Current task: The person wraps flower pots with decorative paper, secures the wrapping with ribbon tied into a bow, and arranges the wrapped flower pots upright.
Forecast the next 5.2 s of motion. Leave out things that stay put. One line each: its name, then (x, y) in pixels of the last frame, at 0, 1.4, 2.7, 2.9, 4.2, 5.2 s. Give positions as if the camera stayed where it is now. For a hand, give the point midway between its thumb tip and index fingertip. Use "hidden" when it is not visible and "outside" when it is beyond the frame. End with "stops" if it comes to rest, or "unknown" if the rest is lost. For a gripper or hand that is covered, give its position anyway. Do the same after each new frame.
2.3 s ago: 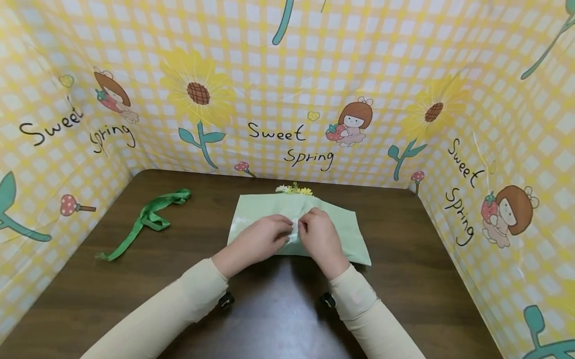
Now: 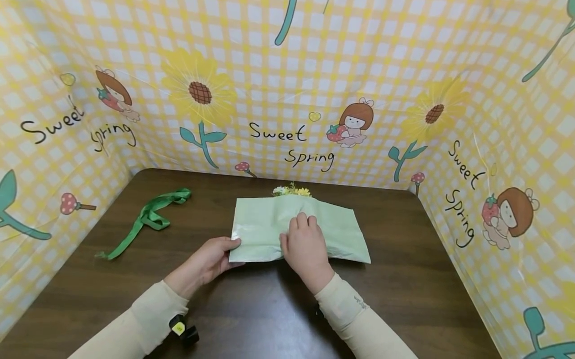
light green wrapping paper: (296, 228) (296, 228) (304, 229) stops
left hand: (235, 239) (230, 235) (266, 223) (269, 223) (281, 227) (280, 227)
right hand: (280, 231) (283, 229) (282, 232) (281, 230) (294, 228) (273, 256)

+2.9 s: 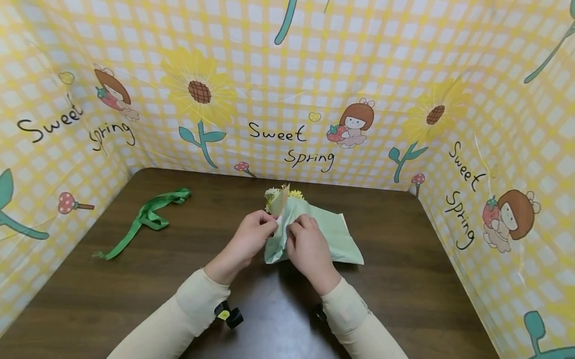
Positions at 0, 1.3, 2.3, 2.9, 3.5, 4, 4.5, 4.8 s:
left hand: (268, 224) (280, 228) (279, 227) (279, 228) (284, 234) (288, 234) stops
right hand: (280, 231) (293, 229) (272, 257) (269, 265) (291, 237) (305, 229) (338, 238) (337, 236)

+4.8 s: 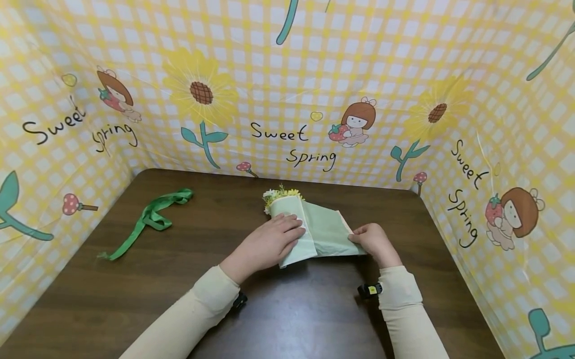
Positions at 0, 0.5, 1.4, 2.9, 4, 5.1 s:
light green wrapping paper: (309, 232) (309, 233) (308, 231) (295, 231) (289, 230) (294, 232)
left hand: (292, 235) (293, 235) (294, 235) (291, 237) (275, 218) (273, 229)
right hand: (340, 235) (341, 231) (338, 220) (288, 218) (278, 226) (304, 241)

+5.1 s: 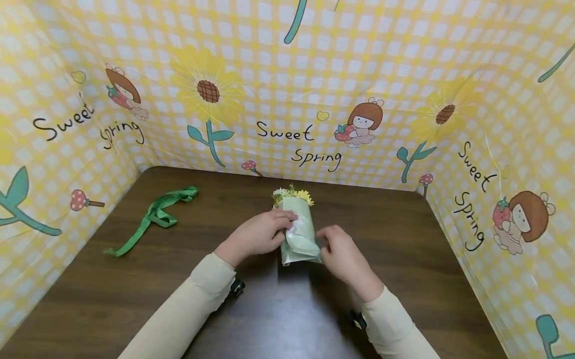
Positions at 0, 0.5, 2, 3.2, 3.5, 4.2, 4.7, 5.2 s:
right hand: (309, 241) (318, 267) (300, 254) (292, 247) (316, 258) (319, 267) (295, 231) (292, 234)

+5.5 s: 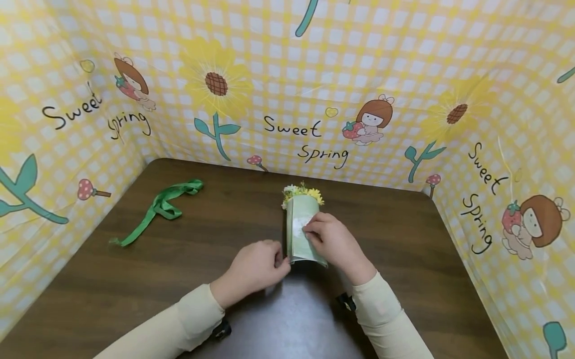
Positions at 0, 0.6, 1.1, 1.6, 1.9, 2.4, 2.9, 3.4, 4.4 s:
light green wrapping paper: (305, 230) (305, 230) (304, 229) (304, 229) (304, 230) (302, 230) (303, 232) (304, 232) (304, 250)
yellow and white flower bunch: (303, 192) (303, 192) (303, 192) (303, 192) (303, 192) (303, 192) (312, 194) (311, 194) (304, 208)
left hand: (273, 257) (271, 266) (274, 267) (272, 265) (270, 265) (263, 264) (291, 235) (289, 236) (291, 252)
right hand: (296, 231) (296, 232) (296, 232) (296, 232) (295, 232) (295, 232) (294, 233) (296, 227) (293, 246)

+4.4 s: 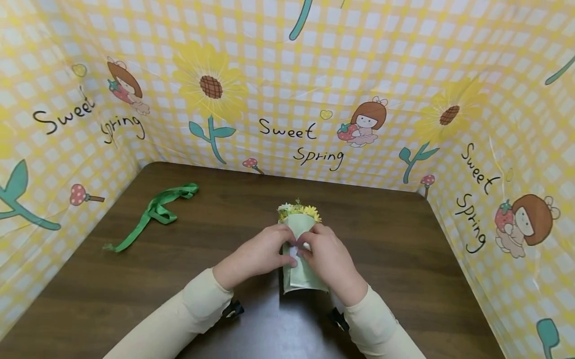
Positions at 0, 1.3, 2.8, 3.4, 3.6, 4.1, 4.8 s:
yellow and white flower bunch: (299, 210) (307, 211) (307, 211) (309, 211) (316, 212) (314, 214) (307, 211)
green ribbon: (159, 208) (159, 209) (172, 212) (279, 182) (348, 186) (278, 214) (270, 213)
left hand: (287, 254) (120, 230) (173, 192) (292, 140) (373, 169) (332, 199) (218, 230)

